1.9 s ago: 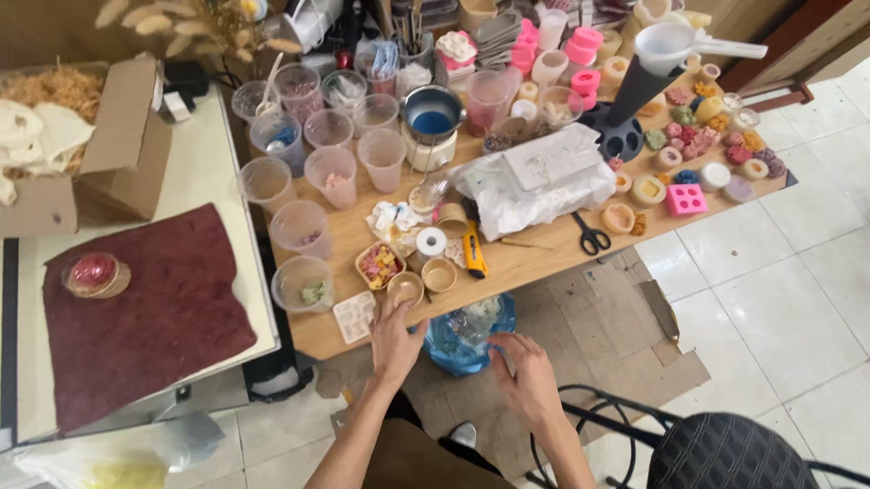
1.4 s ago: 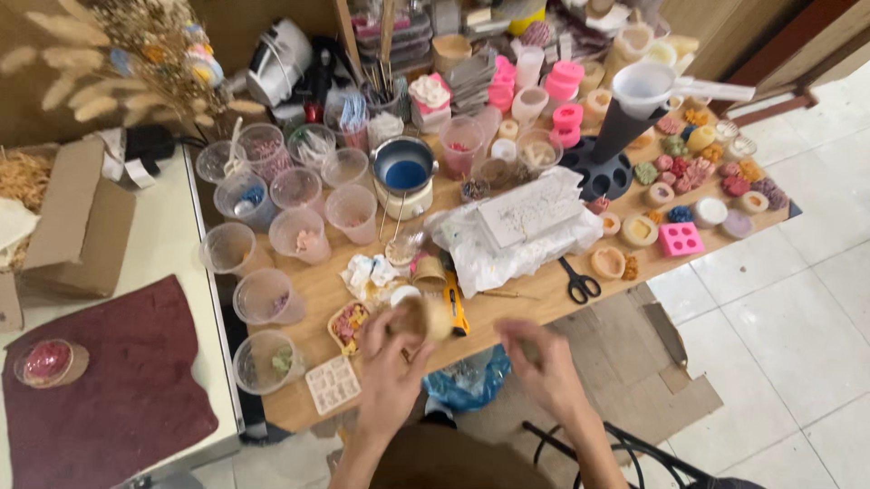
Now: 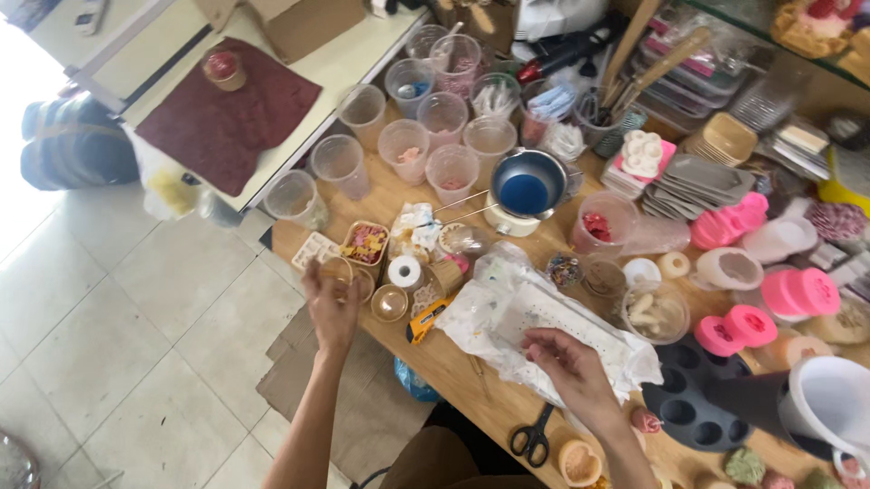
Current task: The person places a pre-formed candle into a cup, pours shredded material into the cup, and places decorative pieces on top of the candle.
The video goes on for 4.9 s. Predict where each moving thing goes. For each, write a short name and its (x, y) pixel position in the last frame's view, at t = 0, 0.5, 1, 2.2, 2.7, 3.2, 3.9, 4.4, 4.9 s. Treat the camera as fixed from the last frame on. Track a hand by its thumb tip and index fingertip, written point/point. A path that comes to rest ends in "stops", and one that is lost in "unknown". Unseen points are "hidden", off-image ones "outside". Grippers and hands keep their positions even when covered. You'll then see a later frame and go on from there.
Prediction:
tan paper cup: (334, 277) (675, 333) outside (791, 473) (547, 453) (544, 344) (542, 355) stops
tan paper cup: (389, 303) (389, 303) (389, 303) (389, 303) (389, 303) (389, 303) (389, 303) (366, 311) (549, 381)
white round insert: hidden hidden hidden (787, 469) (547, 445) (542, 344) (538, 352) stops
left hand: (359, 277)/(347, 284) (645, 357)/(642, 296) (831, 378)/(832, 305) outside/(771, 397) (544, 471)/(558, 383) (549, 364)/(549, 311) (400, 354)/(400, 335) (366, 338)/(357, 324) (536, 439)/(578, 309)
right hand: (534, 353)/(526, 337) outside outside outside/(778, 460) (521, 475)/(527, 432) (642, 458)/(632, 436) (532, 401)/(529, 386) (457, 364)/(469, 332) (572, 436)/(614, 372)

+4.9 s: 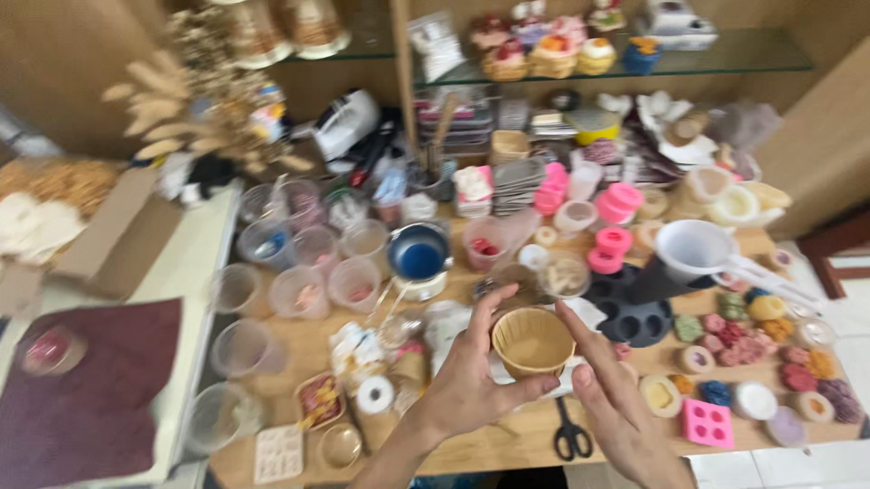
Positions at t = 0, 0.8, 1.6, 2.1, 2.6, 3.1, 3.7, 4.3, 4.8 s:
tan paper cup: (531, 342) (639, 163) (633, 145) (611, 210) (438, 468) (458, 464) (565, 341) (531, 358) (531, 358)
tan paper cup: (340, 444) (340, 444) (340, 444) (340, 444) (340, 444) (340, 444) (340, 444) (340, 444) (353, 428)
white round insert: (608, 103) (608, 103) (638, 100) (654, 176) (439, 468) (453, 463) (565, 341) (530, 358) (530, 358)
left hand: (556, 387)/(510, 284) (648, 195)/(599, 156) (633, 177)/(588, 148) (615, 249)/(567, 191) (479, 477)/(451, 386) (484, 480)/(452, 388) (470, 426)/(444, 383) (360, 465)/(353, 449) (376, 450)/(350, 440)
right hand: (575, 367)/(563, 309) (617, 134)/(611, 126) (630, 139)/(631, 121) (661, 282)/(651, 221) (460, 479)/(454, 428) outside/(462, 454) (556, 357)/(579, 311) (544, 346)/(549, 336) (526, 374)/(522, 362)

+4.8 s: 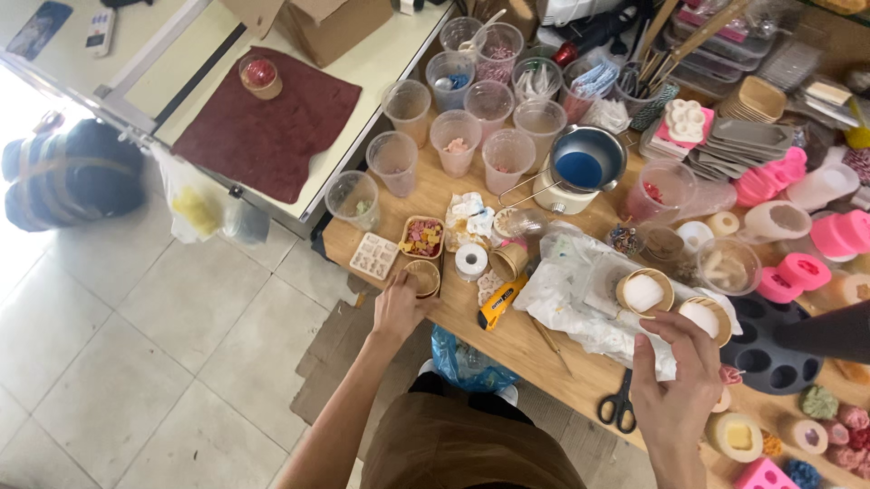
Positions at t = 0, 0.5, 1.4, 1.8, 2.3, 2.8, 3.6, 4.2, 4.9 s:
tan paper cup: (644, 293) (644, 293) (644, 293) (644, 293) (644, 293) (644, 293) (623, 297) (650, 302) hidden
tan paper cup: (421, 278) (527, 325) outside outside outside (798, 360) (522, 331) (425, 270) (239, 157)
white round insert: (643, 292) (643, 292) (643, 292) (643, 292) (643, 292) (643, 292) (621, 295) (648, 300) hidden
white round insert: outside outside outside outside outside (847, 366) (523, 330) (423, 268) (238, 158)
left hand: (430, 307)/(414, 286) (511, 352)/(500, 329) outside outside outside (830, 422)/(867, 325) (533, 367)/(528, 298) (447, 289)/(407, 240) (211, 161)/(188, 116)
right hand: (640, 339)/(647, 326) (560, 351)/(584, 316) outside outside outside (841, 417)/outside (607, 321)/(648, 267) (540, 264)/(546, 261) (265, 194)/(276, 197)

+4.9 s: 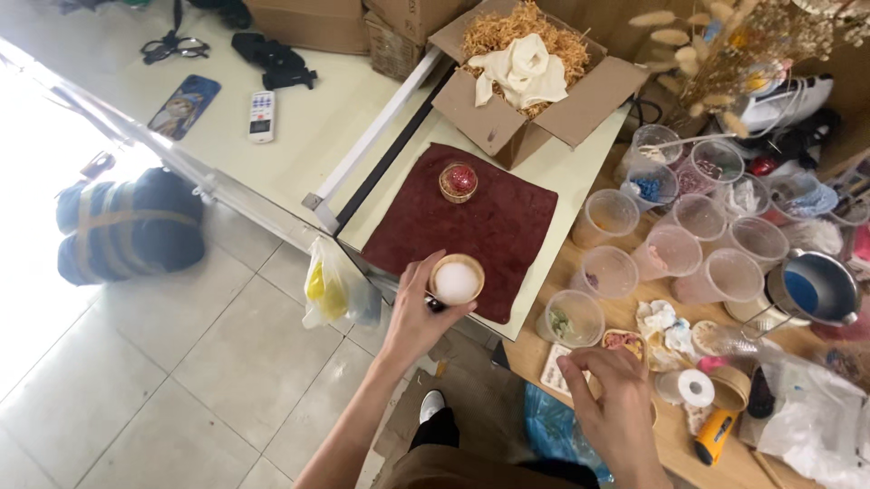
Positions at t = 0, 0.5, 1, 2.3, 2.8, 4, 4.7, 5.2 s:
tan paper cup: (457, 280) (492, 238) (483, 251) stops
white round insert: (455, 281) (490, 237) (484, 251) (484, 251) (484, 251) (484, 251) hidden hidden
clump of shredded paper: hidden hidden hidden (581, 36) hidden (460, 216) (472, 222) (480, 226)
left hand: (472, 304)/(442, 249) (496, 264)/(472, 209) (530, 92)/(525, 70) (565, 60)/outside (451, 90)/(500, 98) (472, 189)/(484, 194) (485, 263)/(512, 240) (461, 266)/(483, 234)
right hand: (565, 363)/(571, 364) (547, 285)/(551, 282) (576, 51)/(587, 30) (573, 52)/(572, 16) (456, 94)/(474, 63) (504, 186)/(524, 161) (535, 244)/(533, 240) (483, 253)/(495, 224)

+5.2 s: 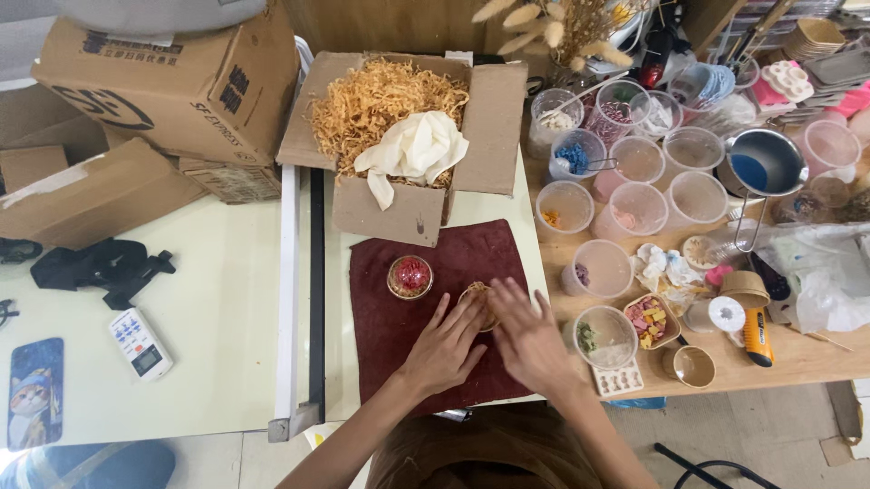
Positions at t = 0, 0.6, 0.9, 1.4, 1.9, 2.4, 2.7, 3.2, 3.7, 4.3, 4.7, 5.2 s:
tan paper cup: (477, 304) (479, 307) (483, 305) (524, 336) (829, 469) outside outside outside outside outside outside outside
clump of shredded paper: (477, 302) (479, 304) (483, 304) (533, 334) outside outside outside outside outside outside outside outside
left hand: (485, 347)/(484, 305) (475, 348)/(479, 313) (490, 341)/(480, 284) (538, 359)/(521, 294) outside/(851, 411) outside outside outside outside outside outside outside
right hand: (500, 327)/(491, 290) (491, 337)/(485, 304) (506, 342)/(493, 313) (519, 380)/(530, 329) outside outside outside outside outside outside outside outside

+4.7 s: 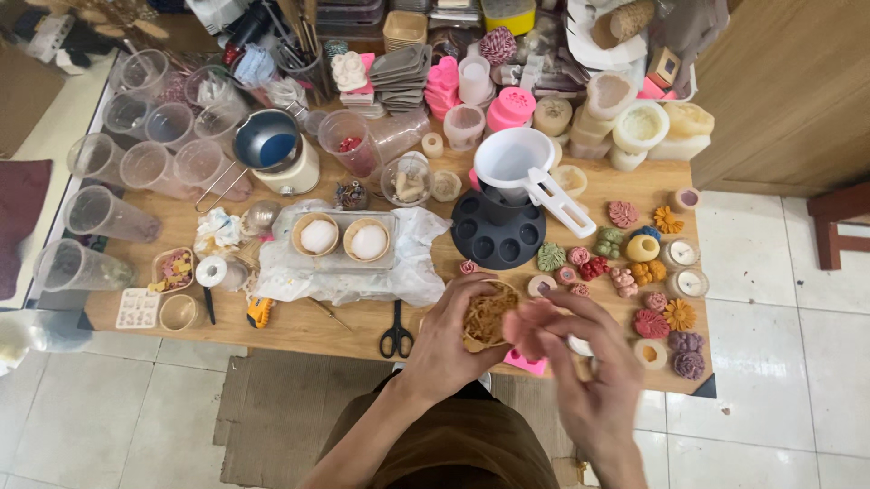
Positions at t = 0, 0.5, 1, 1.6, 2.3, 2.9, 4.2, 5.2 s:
tan paper cup: (489, 315) (459, 320) (361, 306) (189, 218) (179, 194) (191, 207) (36, 325) outside
clump of shredded paper: (488, 315) (446, 329) (356, 321) (182, 228) (169, 204) (183, 217) hidden hidden
pink flower candle: (523, 327) (456, 317) (358, 298) (182, 211) (169, 187) (182, 199) (27, 321) outside
round kraft paper tag: hidden hidden hidden hidden hidden (267, 145) (38, 318) outside
clear plastic dome lid: (265, 216) (265, 216) (265, 216) (265, 216) (265, 216) (265, 216) (265, 216) outside
left hand: (509, 346)/(492, 284) (486, 348)/(451, 280) (390, 323)/(345, 274) (210, 233)/(176, 189) (198, 215)/(168, 168) (211, 227)/(184, 178) (72, 318)/(11, 311) (5, 271)/outside
right hand: (544, 340)/(548, 329) (468, 315)/(472, 297) (387, 284)/(386, 244) (372, 194)/(369, 175) (373, 211)/(386, 184) (287, 156)/(278, 139) (245, 239)/(242, 226) (11, 267)/outside

